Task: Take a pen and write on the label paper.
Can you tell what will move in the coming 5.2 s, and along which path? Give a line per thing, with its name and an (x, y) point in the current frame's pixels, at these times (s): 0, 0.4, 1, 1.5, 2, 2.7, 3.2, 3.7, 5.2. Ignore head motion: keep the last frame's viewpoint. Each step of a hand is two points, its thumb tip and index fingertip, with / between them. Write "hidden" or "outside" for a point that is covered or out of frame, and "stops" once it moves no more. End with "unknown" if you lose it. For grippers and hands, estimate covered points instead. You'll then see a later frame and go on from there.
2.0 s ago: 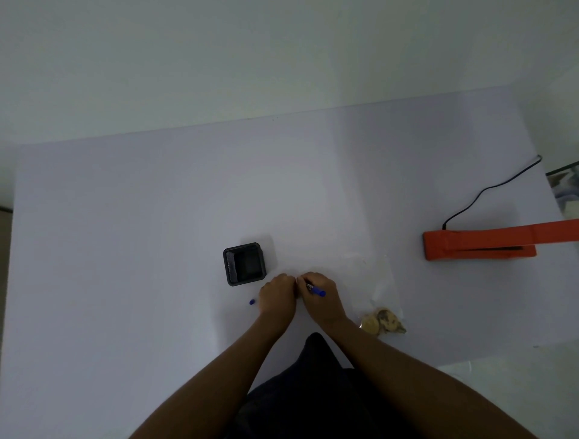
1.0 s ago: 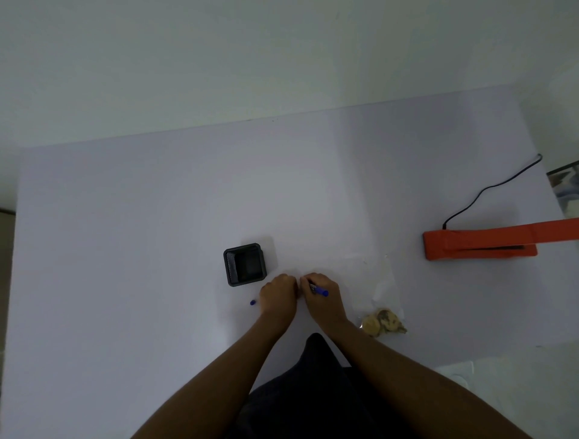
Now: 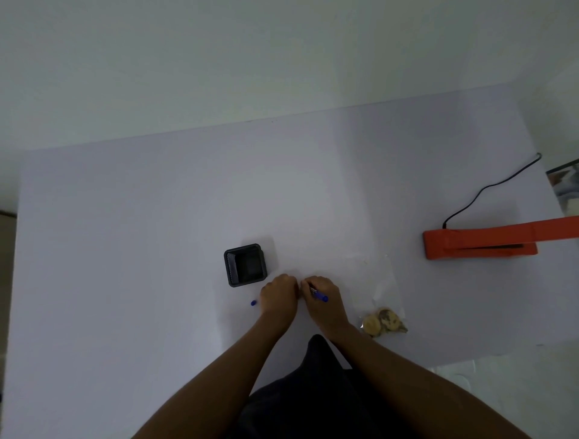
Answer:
left hand: (290, 288)/(292, 295) (290, 289)/(292, 296) (287, 289)/(291, 296) (291, 289)/(291, 296) (290, 291)/(291, 298) (289, 289)/(291, 297) (288, 290)/(291, 297) (290, 291)/(291, 297) (259, 301)/(250, 303)
right hand: (305, 282)/(301, 290) (304, 286)/(301, 290) (304, 286)/(300, 290) (307, 287)/(304, 295) (312, 287)/(310, 298) (307, 287)/(303, 296) (308, 289)/(304, 298) (306, 288)/(301, 296) (297, 290)/(296, 301)

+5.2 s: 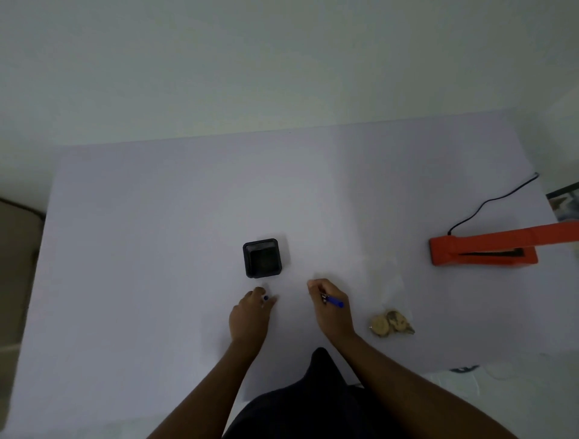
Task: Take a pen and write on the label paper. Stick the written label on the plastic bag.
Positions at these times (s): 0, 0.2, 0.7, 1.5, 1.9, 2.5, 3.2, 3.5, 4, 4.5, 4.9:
blue marker pen: (329, 299) (325, 299) (339, 300) (356, 296) (296, 243) (253, 260) (241, 191) (240, 181) stops
small blue pen cap: (265, 298) (265, 295) (266, 280) (291, 291) (260, 239) (244, 204) (235, 182) (233, 172) stops
black mesh pen holder: (262, 258) (262, 258) (262, 258) (262, 258) (262, 258) (262, 258) (252, 198) (251, 186) stops
left hand: (273, 294)/(264, 297) (270, 295)/(273, 299) (250, 280)/(265, 272) (278, 280)/(295, 307) (244, 228)/(249, 255) (242, 253)/(240, 251) (244, 197)/(242, 189) (244, 188)/(240, 179) (311, 270)/(308, 264) (328, 295)/(322, 292) (321, 291)/(322, 287)
right hand: (311, 283)/(309, 294) (300, 284)/(295, 290) (341, 271)/(298, 279) (344, 266)/(320, 293) (301, 243)/(286, 254) (287, 262)/(288, 258) (263, 208)/(263, 204) (265, 198)/(261, 191) (333, 269)/(327, 263) (349, 312)/(340, 298) (342, 312)/(333, 293)

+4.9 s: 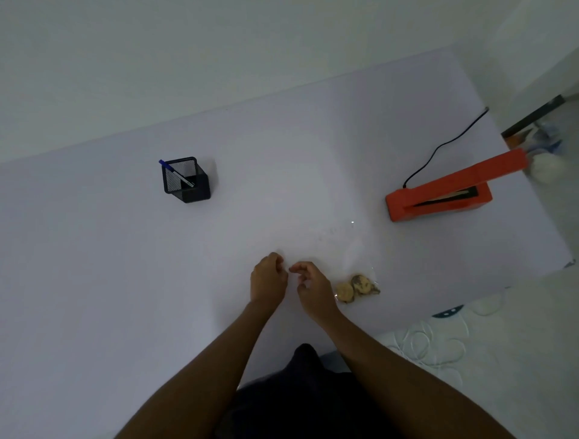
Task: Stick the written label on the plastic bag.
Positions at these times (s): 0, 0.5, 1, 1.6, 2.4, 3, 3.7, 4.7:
small white label: (276, 271) (278, 270) (296, 270) (343, 263) (348, 259) stops
white label backing paper: hidden (279, 273) (300, 275) (312, 269) (328, 261) stops
left hand: (281, 269)/(282, 265) (269, 268)/(274, 261) (286, 265)/(291, 261) (328, 269)/(325, 264) (339, 264)/(341, 270) (336, 265)/(340, 273) (337, 264)/(339, 272) (340, 256)/(328, 268)
right hand: (306, 286)/(293, 269) (298, 283)/(289, 269) (297, 280)/(303, 265) (349, 263)/(350, 269) (350, 261)/(351, 264) (354, 263)/(360, 268) (353, 264)/(363, 266) (348, 264)/(361, 266)

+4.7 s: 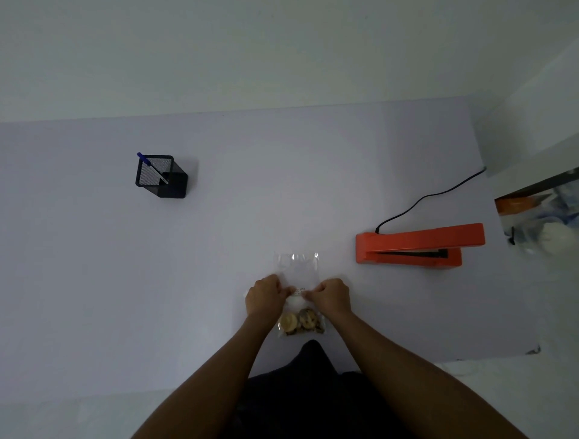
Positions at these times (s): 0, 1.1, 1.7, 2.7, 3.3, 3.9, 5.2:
small white label: (299, 291) (297, 291) (296, 292) (289, 224) (272, 197) stops
clear plastic bag of cookies: (300, 299) (300, 299) (300, 299) (289, 230) (273, 202) stops
orange heat sealer: (409, 247) (409, 247) (409, 247) (409, 247) (409, 247) (409, 247) (395, 171)
left hand: (293, 286)/(277, 295) (294, 288)/(280, 294) (293, 287)/(279, 294) (279, 249)/(267, 248) (268, 232)/(255, 222) (309, 254)/(302, 251) (380, 154)/(352, 168)
right hand: (300, 296)/(312, 301) (297, 288)/(314, 298) (298, 291)/(317, 302) (307, 253)/(306, 259) (305, 230)/(298, 224) (349, 279)/(346, 264) (424, 198)/(430, 174)

